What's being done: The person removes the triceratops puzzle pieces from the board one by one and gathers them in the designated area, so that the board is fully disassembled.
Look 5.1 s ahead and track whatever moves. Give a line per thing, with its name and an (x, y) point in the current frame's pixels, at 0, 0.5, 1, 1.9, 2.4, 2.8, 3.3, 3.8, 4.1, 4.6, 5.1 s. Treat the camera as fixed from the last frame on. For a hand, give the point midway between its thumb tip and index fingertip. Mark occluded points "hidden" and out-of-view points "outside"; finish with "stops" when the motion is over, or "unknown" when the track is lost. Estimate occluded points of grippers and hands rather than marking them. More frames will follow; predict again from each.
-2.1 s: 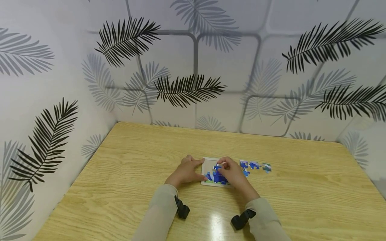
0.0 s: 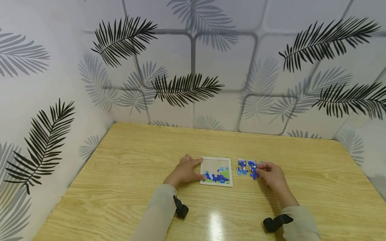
right hand: (253, 165) (254, 165) (253, 165) (238, 164) (226, 164) (222, 165) (220, 166) (220, 167) (221, 166) (221, 164) (226, 164)

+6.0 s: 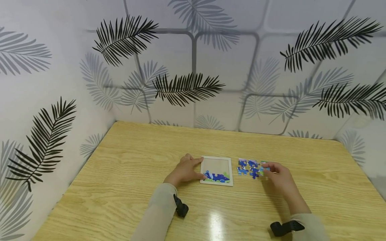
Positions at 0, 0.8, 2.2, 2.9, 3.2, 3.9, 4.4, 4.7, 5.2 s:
right hand: (258, 164) (262, 168) (263, 167) (253, 161) (234, 160) (208, 166) (208, 170) (207, 171) (208, 167)

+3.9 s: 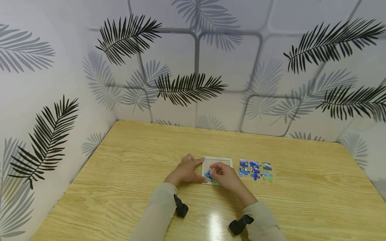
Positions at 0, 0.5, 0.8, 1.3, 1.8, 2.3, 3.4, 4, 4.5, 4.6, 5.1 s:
blue and green corner puzzle piece: (208, 176) (208, 176) (208, 176) (208, 176) (209, 176) (213, 174) (244, 183) stops
right hand: (210, 167) (209, 171) (209, 171) (210, 167) (210, 168) (215, 165) (244, 174) (246, 175) (243, 174) (241, 173) (231, 172)

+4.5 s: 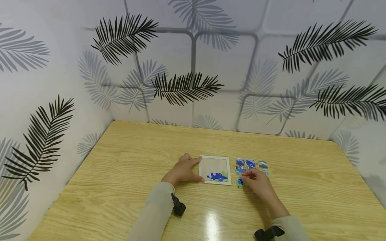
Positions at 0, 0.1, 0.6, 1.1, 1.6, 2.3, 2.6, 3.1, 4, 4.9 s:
dark blue edge puzzle piece: (215, 177) (215, 177) (215, 177) (215, 177) (213, 176) (214, 176) (214, 176) (214, 175) (232, 174) (253, 183)
right hand: (239, 172) (238, 172) (228, 170) (219, 170) (213, 170) (212, 171) (212, 172) (212, 171) (232, 166) (251, 175)

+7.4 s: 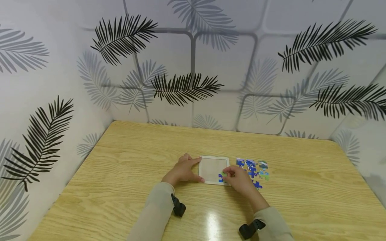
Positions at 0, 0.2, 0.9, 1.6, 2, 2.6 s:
blue and lime corner puzzle piece: (223, 177) (222, 177) (223, 178) (234, 176) (264, 176) (271, 184)
right hand: (221, 170) (221, 171) (222, 169) (234, 166) (255, 168) (267, 175)

